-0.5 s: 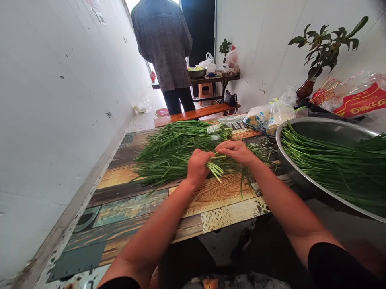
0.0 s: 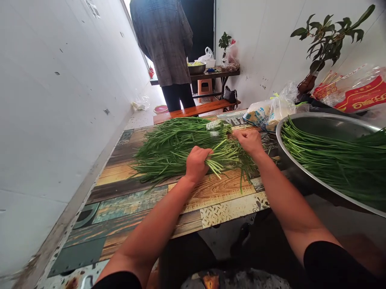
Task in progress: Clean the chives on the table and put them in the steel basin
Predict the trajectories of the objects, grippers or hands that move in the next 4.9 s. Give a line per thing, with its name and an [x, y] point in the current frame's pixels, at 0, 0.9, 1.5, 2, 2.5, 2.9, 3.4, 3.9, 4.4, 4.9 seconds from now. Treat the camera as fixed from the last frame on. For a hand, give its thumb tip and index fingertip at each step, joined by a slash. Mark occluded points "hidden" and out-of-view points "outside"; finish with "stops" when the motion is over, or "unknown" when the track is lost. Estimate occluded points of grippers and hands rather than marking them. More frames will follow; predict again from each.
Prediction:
handful of green chives: [203, 160] [204, 162] [196, 156] [199, 157] [204, 161] [204, 161] [197, 156] [196, 154] [199, 159] [202, 157]
left hand: [212, 154]/[213, 154] [214, 155]/[214, 156] [202, 147]/[201, 140] [207, 150]/[211, 143] [210, 154]/[214, 153] [210, 155]/[213, 153] [200, 146]/[202, 145] [201, 144]/[198, 140] [204, 150]/[205, 147] [208, 154]/[210, 150]
right hand: [234, 131]/[240, 143] [217, 144]/[221, 152] [226, 147]/[226, 147] [220, 145]/[219, 144] [215, 150]/[216, 153] [222, 143]/[225, 147] [222, 144]/[220, 140] [215, 150]/[215, 151] [221, 142]/[219, 140] [213, 148]/[213, 149]

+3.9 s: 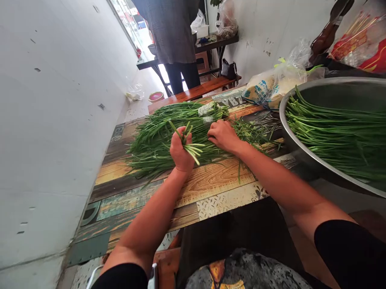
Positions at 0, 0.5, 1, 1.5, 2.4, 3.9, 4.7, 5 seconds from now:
handful of green chives: [185, 147] [189, 152] [193, 149] [193, 153] stops
left hand: [189, 135]/[186, 129] [194, 141]/[195, 137] [200, 144]/[202, 139] [201, 144]/[202, 142] [201, 146]/[202, 144] stops
right hand: [209, 139]/[210, 139] [214, 129]/[212, 127] [203, 138]/[204, 138] [210, 131]/[210, 129] [205, 137]/[204, 136] [206, 136]/[200, 136] [204, 140]/[211, 147] [205, 142]/[208, 147]

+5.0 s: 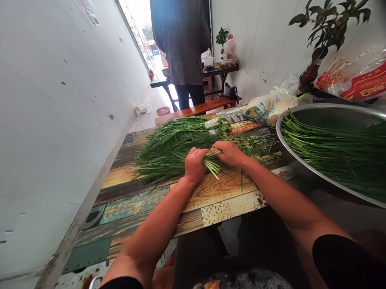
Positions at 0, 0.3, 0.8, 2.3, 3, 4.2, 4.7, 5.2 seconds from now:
handful of green chives: [201, 161] [199, 159] [201, 160] [185, 153] [189, 160] [193, 159] stops
left hand: [209, 154]/[210, 154] [206, 154]/[208, 153] [206, 155]/[210, 152] [195, 146]/[195, 137] [200, 150]/[200, 144] [204, 153]/[204, 149] stops
right hand: [211, 150]/[214, 155] [216, 142]/[217, 147] [214, 151]/[209, 153] [232, 120]/[231, 123] [218, 132]/[223, 137] [226, 130]/[229, 135] [215, 146]/[210, 143] [209, 147]/[209, 150]

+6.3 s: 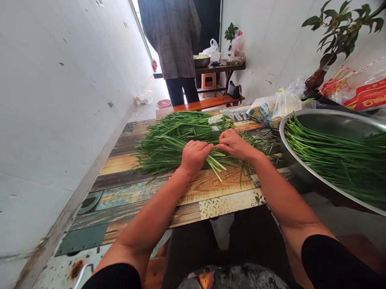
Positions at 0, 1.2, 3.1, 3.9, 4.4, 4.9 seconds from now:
handful of green chives: [199, 153] [200, 154] [190, 152] [196, 157] stops
left hand: [210, 150]/[212, 147] [209, 149]/[212, 146] [202, 145]/[201, 144] [205, 152]/[208, 148] stops
right hand: [214, 147]/[219, 151] [222, 133]/[224, 137] [233, 125]/[233, 131] [221, 148]/[220, 148] [220, 141]/[218, 141] [217, 143]/[216, 144]

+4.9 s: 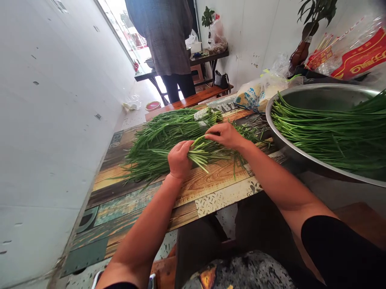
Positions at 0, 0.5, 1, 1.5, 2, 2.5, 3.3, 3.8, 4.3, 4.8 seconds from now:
handful of green chives: [185, 155] [188, 154] [187, 156] [187, 154] [175, 151] [181, 152] [182, 153] [181, 153] [187, 154] [188, 154]
left hand: [193, 147]/[195, 142] [196, 149]/[199, 146] [197, 148]/[198, 145] [196, 148]/[197, 146] [179, 142]/[180, 137] [189, 145]/[190, 143] [190, 145]/[191, 142] [189, 145]/[191, 142] [196, 147]/[198, 145] [197, 148]/[198, 148]
right hand: [204, 138]/[203, 139] [205, 142]/[205, 146] [202, 139]/[200, 139] [202, 132]/[202, 136] [211, 143]/[212, 143] [216, 129]/[217, 133] [212, 135]/[210, 136] [214, 138]/[214, 139] [205, 133]/[205, 132] [208, 134]/[216, 140]

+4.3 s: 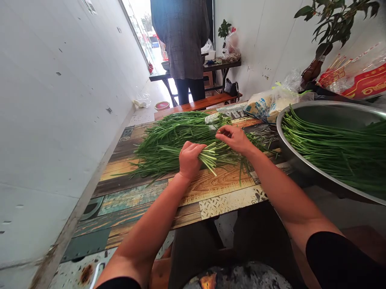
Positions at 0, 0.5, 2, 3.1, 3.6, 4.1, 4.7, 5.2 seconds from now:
left hand: [205, 150]/[208, 148] [207, 150]/[207, 151] [203, 149]/[206, 145] [206, 148]/[209, 148] [207, 149]/[209, 149] [206, 150]/[208, 149] [197, 146]/[199, 140] [204, 152]/[208, 146]
right hand: [216, 136]/[216, 136] [219, 138]/[226, 144] [221, 139]/[218, 141] [230, 129]/[232, 134] [217, 136]/[224, 143] [232, 128]/[233, 130] [221, 148]/[222, 148] [220, 136]/[221, 138]

